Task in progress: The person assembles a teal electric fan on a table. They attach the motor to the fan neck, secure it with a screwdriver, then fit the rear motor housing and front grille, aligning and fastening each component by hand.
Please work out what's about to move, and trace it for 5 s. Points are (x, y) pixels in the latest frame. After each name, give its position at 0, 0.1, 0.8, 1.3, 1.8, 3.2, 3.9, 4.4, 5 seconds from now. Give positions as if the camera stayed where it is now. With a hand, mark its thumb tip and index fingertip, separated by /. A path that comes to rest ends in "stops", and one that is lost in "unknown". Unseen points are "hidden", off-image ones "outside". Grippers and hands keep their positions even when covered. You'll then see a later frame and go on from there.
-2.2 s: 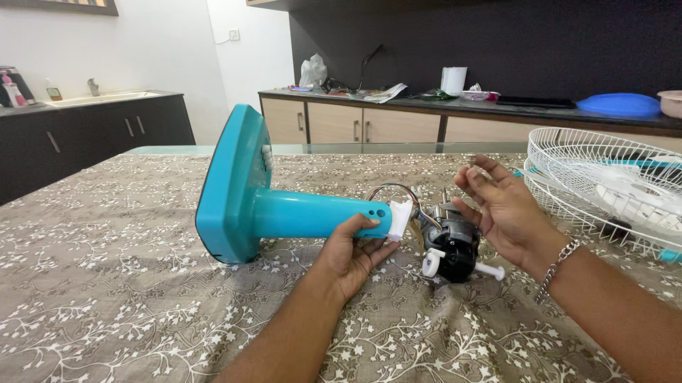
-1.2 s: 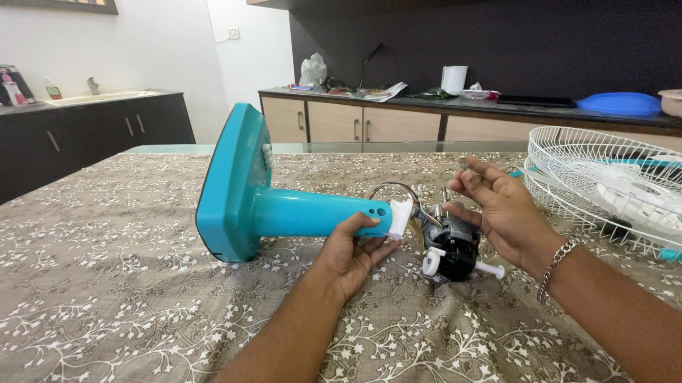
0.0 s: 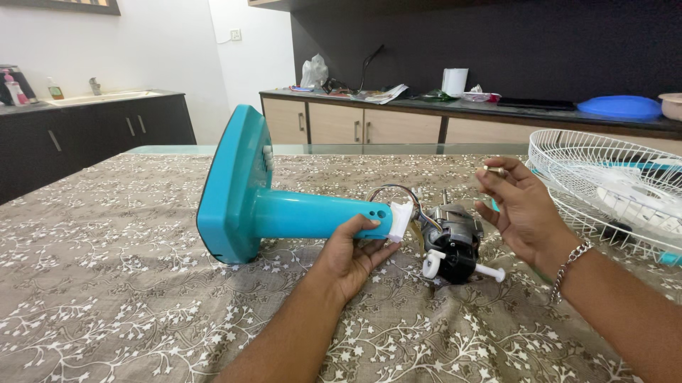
metal bolt: (491, 169) (480, 171) (470, 211) (469, 204) (500, 172) (493, 191) (513, 219) stops
right hand: (483, 173)/(483, 167) (491, 172)/(490, 175) (485, 216)/(480, 214) (482, 206)/(473, 192) (504, 181)/(492, 199) (486, 201)/(502, 222) (504, 226)/(518, 239) (509, 213)/(516, 232) (510, 229)/(512, 234)

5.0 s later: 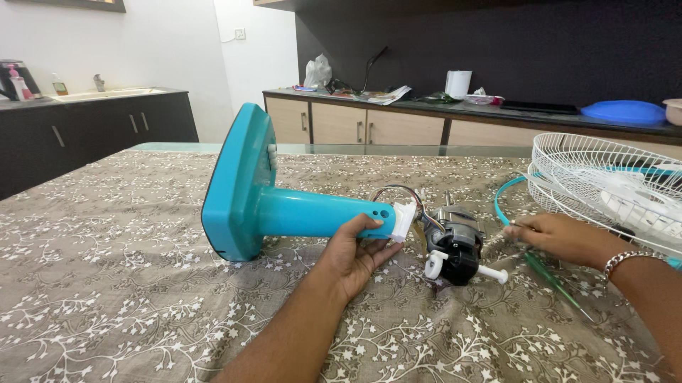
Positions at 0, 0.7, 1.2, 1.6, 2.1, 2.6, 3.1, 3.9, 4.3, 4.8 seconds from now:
metal bolt: (516, 223) (516, 221) (517, 220) (477, 190) (411, 209) (391, 176) hidden hidden (386, 214) (386, 214)
right hand: (513, 232)/(514, 237) (510, 225)/(509, 244) (522, 214)/(519, 239) (491, 192)/(482, 191) (422, 206)/(413, 191) (388, 167)/(388, 168) (378, 206)/(388, 215) (395, 216)/(387, 220) (395, 214)/(384, 219) (375, 178)/(390, 181)

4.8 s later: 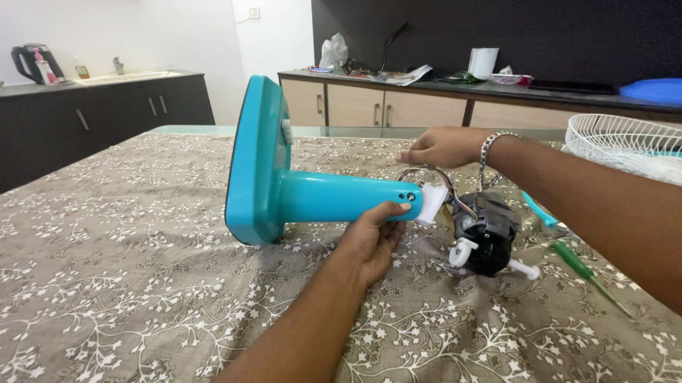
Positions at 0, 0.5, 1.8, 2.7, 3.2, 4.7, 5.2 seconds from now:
small metal nut: hidden hidden (420, 191) (406, 198) (409, 198) (407, 197) hidden
right hand: (398, 159)/(412, 162) (526, 197)/(524, 190) (426, 194)/(422, 175) (417, 207)/(411, 194) (418, 207)/(416, 196) (412, 207)/(410, 197) (408, 202)/(419, 184)

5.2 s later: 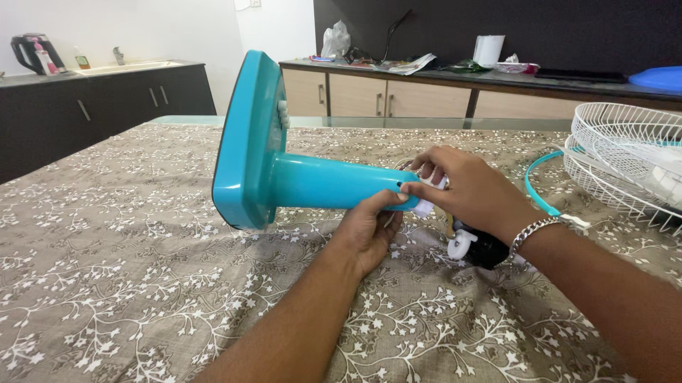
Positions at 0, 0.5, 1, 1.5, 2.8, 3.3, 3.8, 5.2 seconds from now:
green-handled screwdriver: hidden hidden hidden hidden (589, 261) (589, 261) (589, 261) (624, 182)
left hand: (402, 196)/(398, 188) (398, 198)/(395, 187) (395, 197)/(392, 186) (395, 199)/(393, 188) (397, 183)/(392, 180) (397, 185)/(391, 182) (397, 184)/(391, 182) (386, 178)/(384, 182)
right hand: (408, 191)/(420, 173) (409, 189)/(415, 173) (402, 188)/(410, 170) (399, 189)/(408, 168) (448, 144)/(458, 143) (591, 213)/(596, 212) (577, 218)/(588, 219) (598, 182)/(591, 202)

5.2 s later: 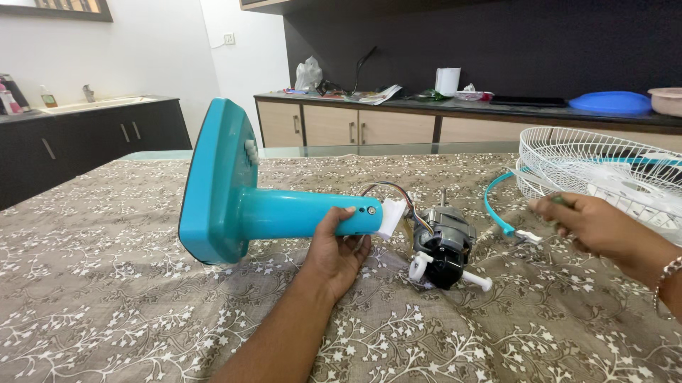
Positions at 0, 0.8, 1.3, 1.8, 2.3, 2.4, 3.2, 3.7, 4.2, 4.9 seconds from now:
white plastic wing knob: (529, 237) (517, 197) (402, 185) (370, 202) (367, 209) stops
green-handled screwdriver: (556, 201) (539, 199) (437, 184) (392, 203) (382, 213) (379, 213) (391, 214) (393, 219) (387, 218) (381, 225)
left hand: (349, 209)/(350, 212) (350, 211)/(351, 210) (354, 219)/(352, 212) stops
right hand: (536, 202)/(534, 219) (514, 213)/(522, 216) (407, 203)/(408, 186) (374, 216)/(371, 196) (364, 232)/(360, 195) (360, 234)/(361, 193) (354, 226)/(378, 196) (365, 228)/(395, 229) (350, 229)/(360, 178) (365, 235)/(360, 193)

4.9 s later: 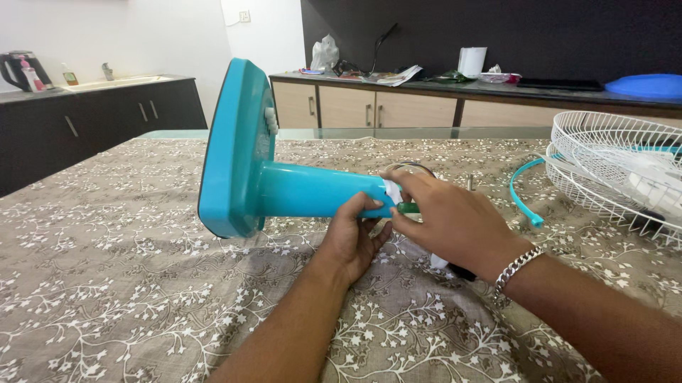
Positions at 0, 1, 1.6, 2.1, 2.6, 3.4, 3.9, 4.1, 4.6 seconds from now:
teal fan base with neck: (272, 177) (275, 163) (288, 162) (274, 167) (276, 169) stops
green-handled screwdriver: (408, 207) (414, 199) (412, 188) (416, 182) (420, 165) (403, 173) (421, 177) (407, 178) (421, 172)
left hand: (374, 204)/(376, 197) (371, 189)/(374, 189) (372, 187)/(381, 201) (396, 204)/(383, 196) (391, 201)/(382, 201) (388, 213)/(380, 199) stops
right hand: (390, 217)/(386, 174) (393, 217)/(377, 182) (389, 193)/(382, 174) (391, 190)/(384, 173) (395, 189)/(395, 172) (379, 191)/(386, 180) (400, 202)/(390, 178) (377, 194)/(409, 191) (395, 198)/(389, 182)

